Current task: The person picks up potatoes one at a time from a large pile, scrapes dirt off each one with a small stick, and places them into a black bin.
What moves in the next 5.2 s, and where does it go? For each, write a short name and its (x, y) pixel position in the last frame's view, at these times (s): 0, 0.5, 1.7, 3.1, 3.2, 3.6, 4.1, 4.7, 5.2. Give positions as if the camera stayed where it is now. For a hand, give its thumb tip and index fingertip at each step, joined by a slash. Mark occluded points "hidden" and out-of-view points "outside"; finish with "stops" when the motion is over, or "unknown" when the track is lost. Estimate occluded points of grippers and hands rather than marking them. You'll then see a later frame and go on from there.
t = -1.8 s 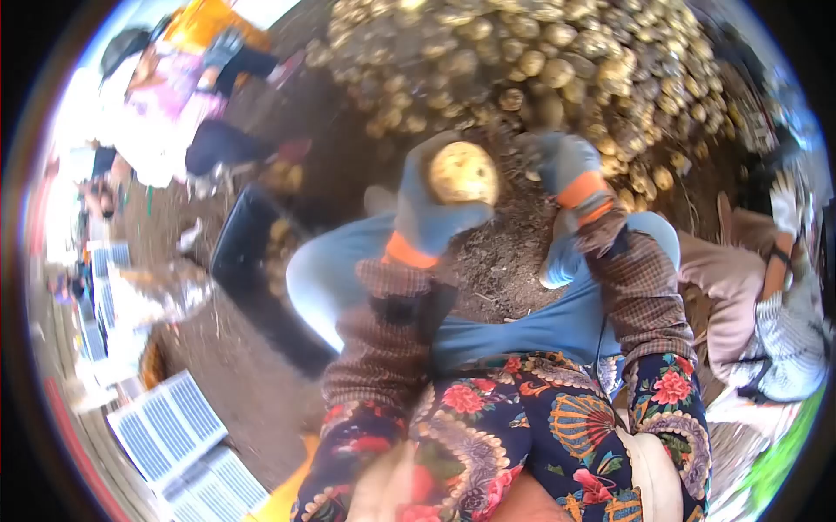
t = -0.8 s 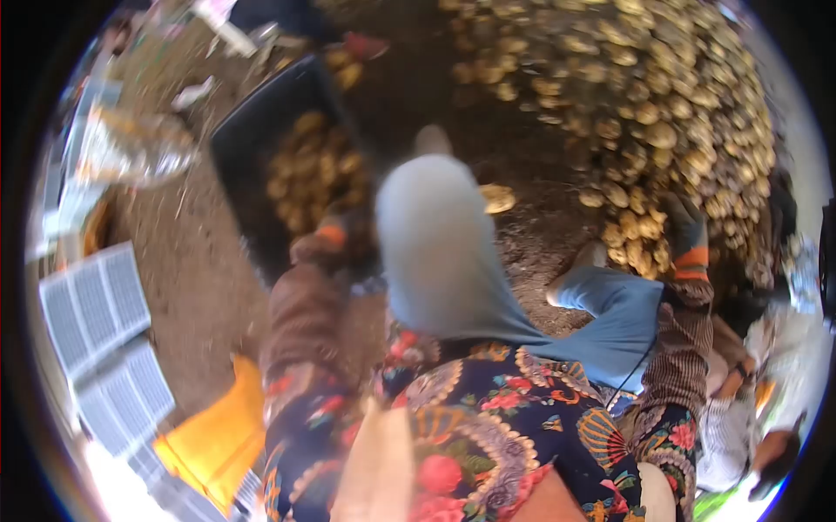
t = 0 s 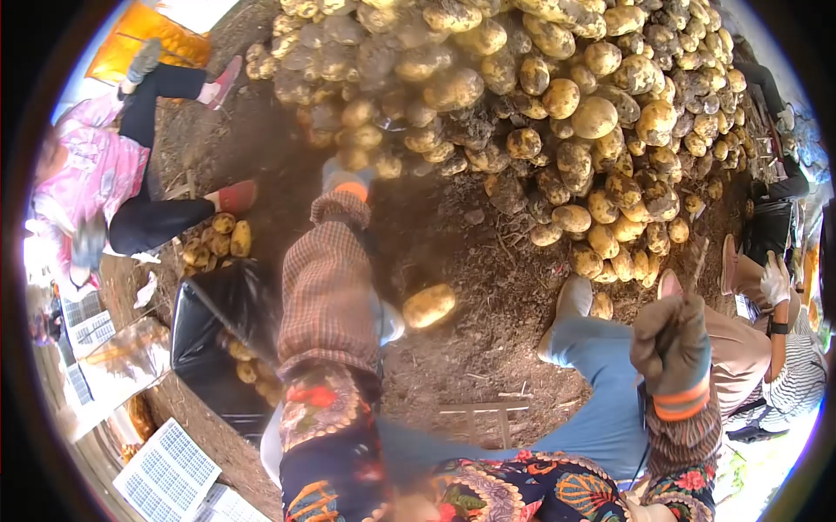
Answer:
small wooden stick: (698, 271) (689, 287) (559, 358) (554, 313) (567, 322) (558, 347) (491, 450) (564, 350) (741, 285)
yellow potato with dark patches: (353, 159) (408, 190) (512, 415) (490, 416) (471, 416) (473, 406) (477, 419) (278, 505) hidden
left hand: (370, 156)/(344, 159) (429, 192)/(423, 176) (526, 433)/(507, 382) (459, 416)/(511, 378) (416, 408)/(507, 381) (420, 396)/(498, 380) (440, 406)/(489, 396) (228, 509)/(249, 487) (174, 390)/(177, 369)
right hand: (703, 300)/(652, 325) (705, 308)/(638, 331) (588, 364)/(582, 360) (584, 330)/(585, 325) (602, 347)/(594, 337) (581, 373)/(577, 365) (508, 455)/(511, 441) (552, 393)/(552, 369) (743, 300)/(703, 291)

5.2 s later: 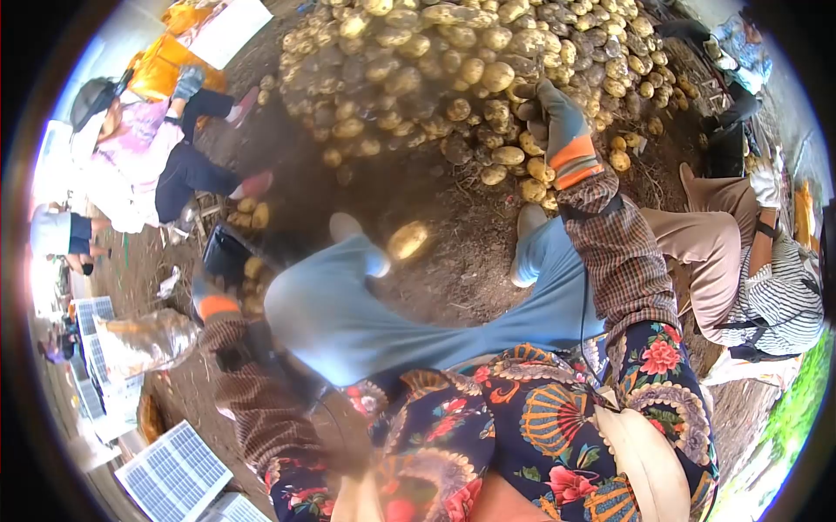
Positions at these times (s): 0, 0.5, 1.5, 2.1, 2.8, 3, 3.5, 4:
small wooden stick: (539, 73) (594, 84) hidden hidden (435, 118) (403, 149) (407, 134) (411, 120)
oblong yellow potato: hidden (463, 139) (485, 117) (419, 170) (397, 181) (382, 178) stops
left hand: (201, 265)/(205, 262) (465, 158)/(464, 150) (467, 110)/(493, 106) (431, 170)/(420, 146) (378, 157)/(393, 152) (366, 169)/(373, 163) (352, 158)/(369, 158) (363, 156)/(383, 152)
right hand: (546, 78)/(520, 90) (601, 100)/(570, 105) (527, 130)/(517, 139) (458, 174)/(460, 167) (439, 125)/(442, 132) (419, 153)/(423, 160) (407, 185)/(415, 181) (425, 131)/(418, 144)

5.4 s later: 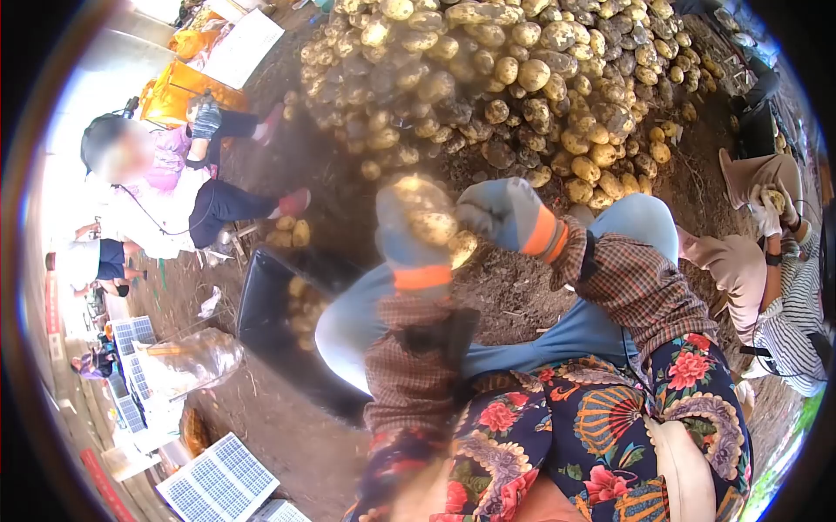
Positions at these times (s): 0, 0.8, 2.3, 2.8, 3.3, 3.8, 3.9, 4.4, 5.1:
small wooden stick: (441, 209) (452, 166) (471, 126) (466, 187) (461, 163) (467, 173) (468, 176) (538, 119) (624, 57)
oblong yellow potato: (426, 211) (437, 209) (460, 210) (433, 207) (443, 208) (466, 213) (462, 214) (427, 212) hidden
left hand: (402, 197)/(414, 184) (390, 188)/(424, 176) (455, 212)/(449, 168) (380, 193)/(430, 168) (458, 208)/(450, 184) (422, 186)/(462, 178) (422, 186)/(458, 179) (386, 193)/(419, 184) (238, 310)/(240, 315)
right hand: (461, 205)/(465, 210) (477, 177)/(473, 184) (495, 147)/(478, 165) (491, 187)/(496, 192) (488, 167)/(500, 182) (495, 176)/(498, 179) (491, 181)/(500, 184) (475, 218)/(482, 219) (627, 66)/(593, 71)

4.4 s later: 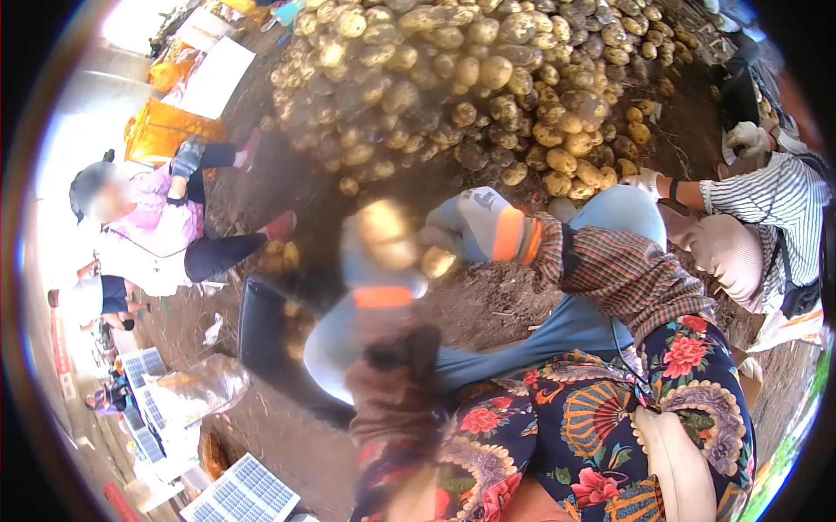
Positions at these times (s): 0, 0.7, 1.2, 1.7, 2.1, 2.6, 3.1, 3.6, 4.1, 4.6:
small wooden stick: (483, 127) (571, 44) (495, 115) (504, 126) (518, 99) (564, 81) (552, 87) (554, 103) (509, 154) (452, 193)
muddy oval potato: hidden hidden hidden hidden hidden hidden (400, 195) (406, 198) (471, 147) (438, 227)
left hand: (346, 221)/(378, 207) (235, 339)/(238, 342) (445, 120)/(423, 113) (417, 99)/(389, 80) (363, 127)/(339, 132) (429, 208)/(425, 216) (437, 199)/(430, 194) (411, 198)/(407, 198) (430, 128)/(468, 117) (402, 184)/(448, 189)
right hand: (429, 238)/(439, 237) (575, 54)/(540, 66) (512, 131)/(488, 162) (514, 131)/(497, 166) (523, 112)/(501, 134) (569, 89)/(536, 103) (569, 105)/(540, 128) (564, 115)/(539, 140) (532, 143)/(527, 158) (479, 197)/(487, 199)

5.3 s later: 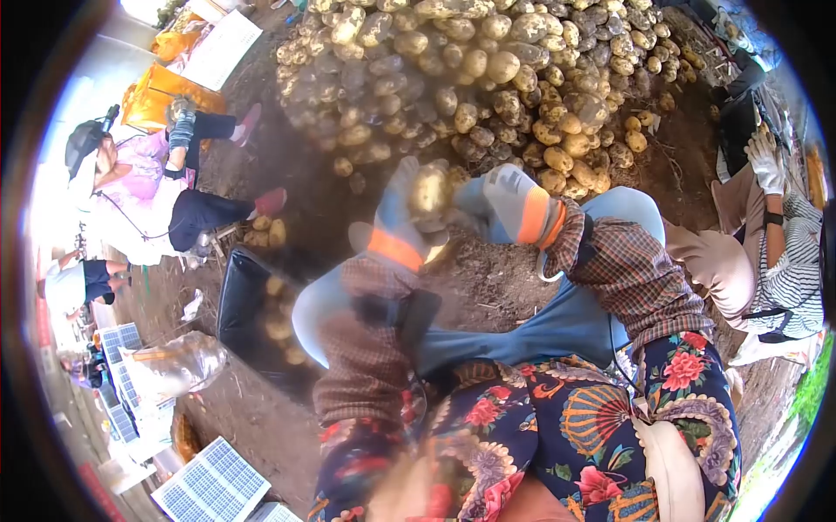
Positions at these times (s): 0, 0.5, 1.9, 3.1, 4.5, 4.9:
small wooden stick: (446, 190) (437, 208) (436, 197) (448, 110) (436, 127) (430, 167)
muddy oval potato: (431, 193) (428, 188) (425, 172) (437, 204) (424, 210) (436, 199)
left hand: (405, 161)/(437, 173) (400, 153)/(432, 167) (391, 139)/(432, 151) (406, 179)/(443, 164) (396, 164)/(435, 173) (396, 159)/(429, 165)
right hand: (453, 219)/(466, 212) (461, 204)/(474, 201) (457, 191)/(477, 186) (474, 124)/(481, 133) (455, 143)/(452, 151) (446, 198)/(439, 167)

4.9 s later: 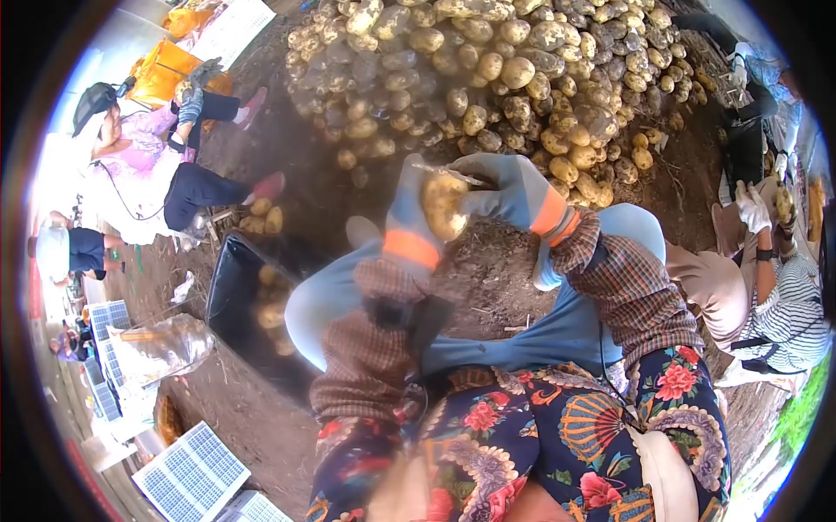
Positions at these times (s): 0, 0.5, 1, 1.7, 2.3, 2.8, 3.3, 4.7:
small wooden stick: (441, 171) (466, 128) (545, 122) (594, 90) (580, 107) (463, 179) (430, 198) (432, 128)
muddy oval potato: (444, 204) (485, 229) (247, 308) hidden hidden hidden hidden hidden
large muddy potato: hidden (462, 184) (462, 184) (462, 184) (464, 168) (419, 170) (402, 202) (388, 188)
left hand: (407, 160)/(439, 168) (475, 181)/(501, 184) (222, 310)/(231, 294) (457, 156)/(453, 161) (456, 155)/(463, 160) (364, 149)/(426, 140) (380, 183)/(386, 177) (342, 181)/(378, 154)
right hand: (456, 205)/(450, 172) (485, 170)/(474, 163) (538, 142)/(527, 118) (597, 110)/(567, 113) (593, 115)/(561, 134) (489, 178)/(489, 177) (447, 205)/(447, 200) (457, 143)/(444, 160)

